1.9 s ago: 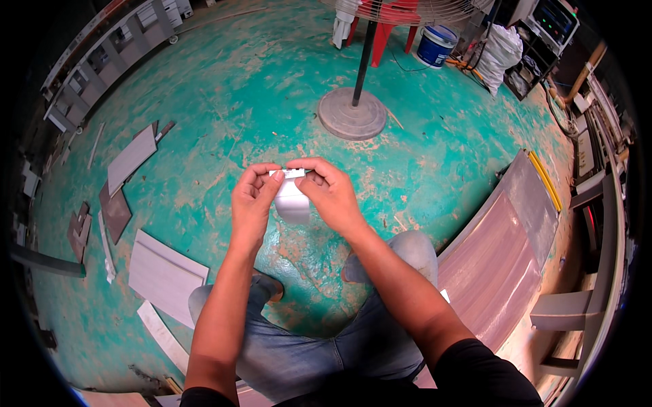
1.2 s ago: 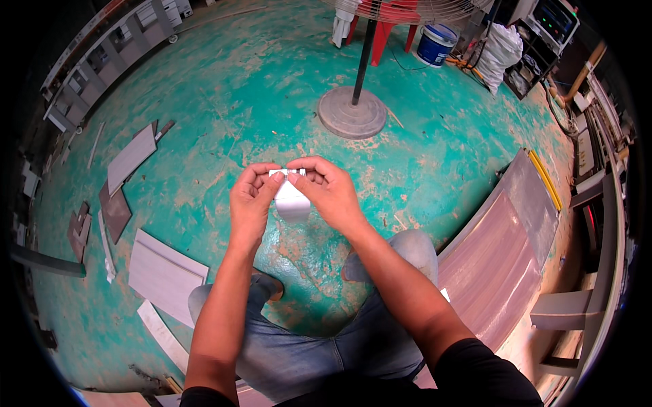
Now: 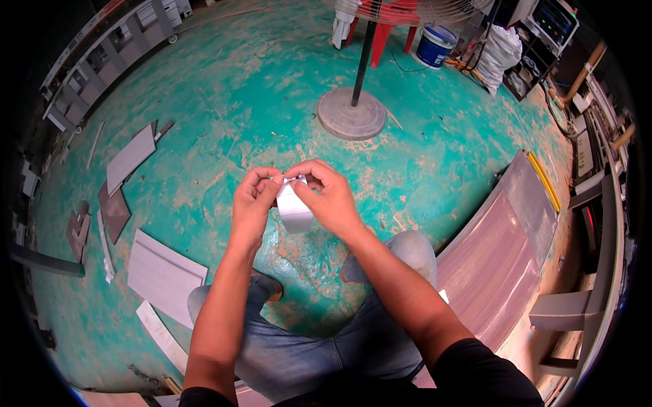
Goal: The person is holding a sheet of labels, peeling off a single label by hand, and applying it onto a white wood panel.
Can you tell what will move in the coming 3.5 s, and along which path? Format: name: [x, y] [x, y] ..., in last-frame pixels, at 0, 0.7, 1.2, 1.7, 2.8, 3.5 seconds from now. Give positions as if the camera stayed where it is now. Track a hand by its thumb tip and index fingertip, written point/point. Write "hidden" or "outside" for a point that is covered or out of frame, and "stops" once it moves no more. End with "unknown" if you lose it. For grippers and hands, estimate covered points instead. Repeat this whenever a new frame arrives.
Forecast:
white strip of printed labels: [294, 206] [292, 200] [290, 203] [291, 203] [289, 205] [287, 193]

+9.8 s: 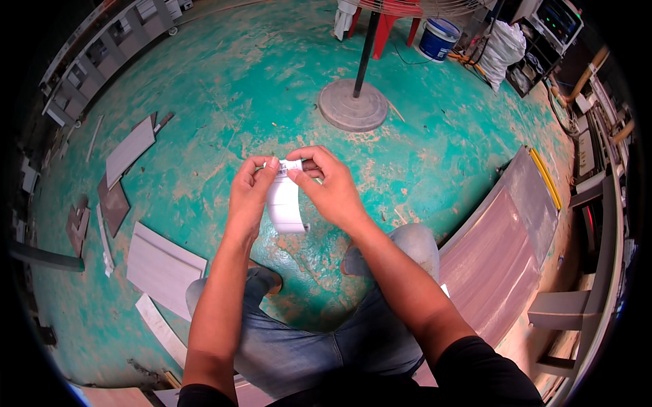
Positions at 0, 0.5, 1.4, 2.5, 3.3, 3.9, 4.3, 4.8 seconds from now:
white strip of printed labels: [285, 197] [286, 194] [284, 188] [286, 180] [295, 169] [284, 173] stops
left hand: [274, 161]/[277, 162] [280, 166]/[280, 163] [281, 165]/[280, 161] [279, 166]/[278, 159] [281, 167]/[280, 164] [285, 171]/[278, 167] [286, 171]/[279, 164] [278, 166]/[276, 162]
right hand: [294, 173]/[293, 158] [291, 172]/[291, 156] [294, 173]/[295, 160] [293, 174]/[294, 164] [293, 177]/[291, 158] [290, 190]/[280, 162] [292, 187]/[287, 167] [294, 181]/[283, 160]

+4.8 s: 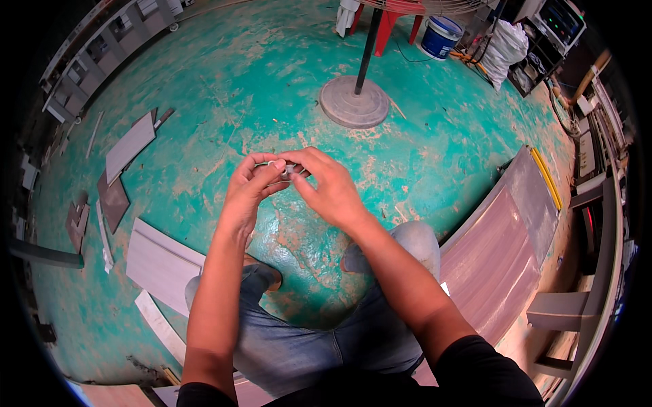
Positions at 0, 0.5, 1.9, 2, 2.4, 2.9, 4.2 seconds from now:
left hand: [279, 162]/[277, 157] [278, 160]/[278, 159] [264, 153]/[275, 159] [267, 155]/[282, 157] [271, 155]/[289, 160] stops
right hand: [295, 177]/[284, 156] [304, 166]/[298, 150] [286, 177]/[283, 158] [286, 179]/[284, 157] [288, 178]/[293, 158] [290, 176]/[289, 156] [290, 178]/[285, 163]

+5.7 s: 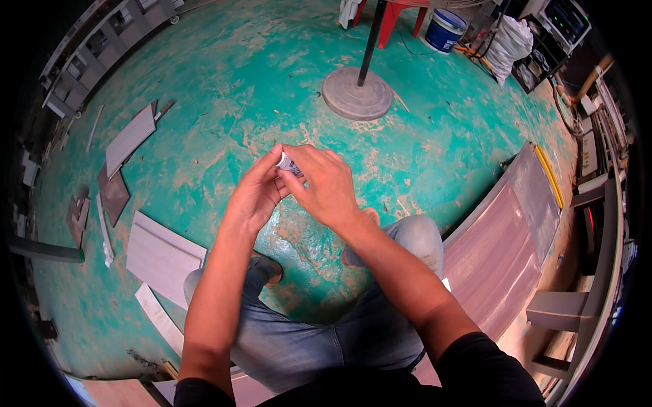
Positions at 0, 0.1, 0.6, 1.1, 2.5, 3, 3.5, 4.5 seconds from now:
white strip of printed labels: [287, 164] [287, 163] [289, 165] [289, 169] [291, 169] [293, 169] [292, 168] [298, 154]
left hand: [276, 147]/[289, 151] [276, 147]/[289, 152] [277, 150]/[285, 154] [279, 155]/[287, 158] [287, 160]/[279, 155] [288, 160]/[278, 150] [289, 160]/[272, 170] [276, 147]/[279, 160]

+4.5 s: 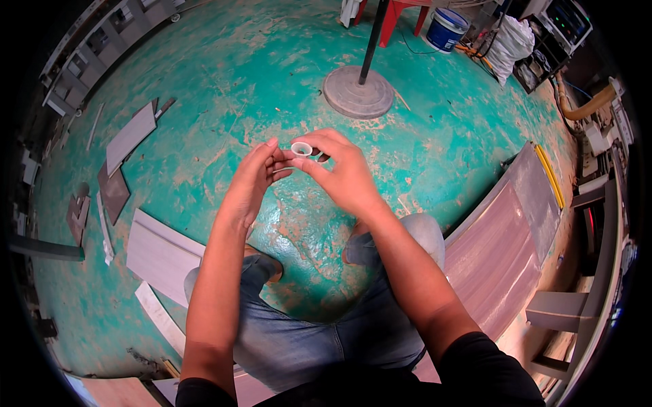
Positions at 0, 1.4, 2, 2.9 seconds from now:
white strip of printed labels: [301, 151] [303, 149] [315, 142] [308, 139]
left hand: [279, 144]/[281, 157] [318, 198]/[318, 173] [316, 199]/[316, 177] [278, 148]/[295, 147]
right hand: [300, 164]/[300, 144] [300, 159]/[304, 143] [310, 151]/[315, 137] [307, 147]/[307, 130]

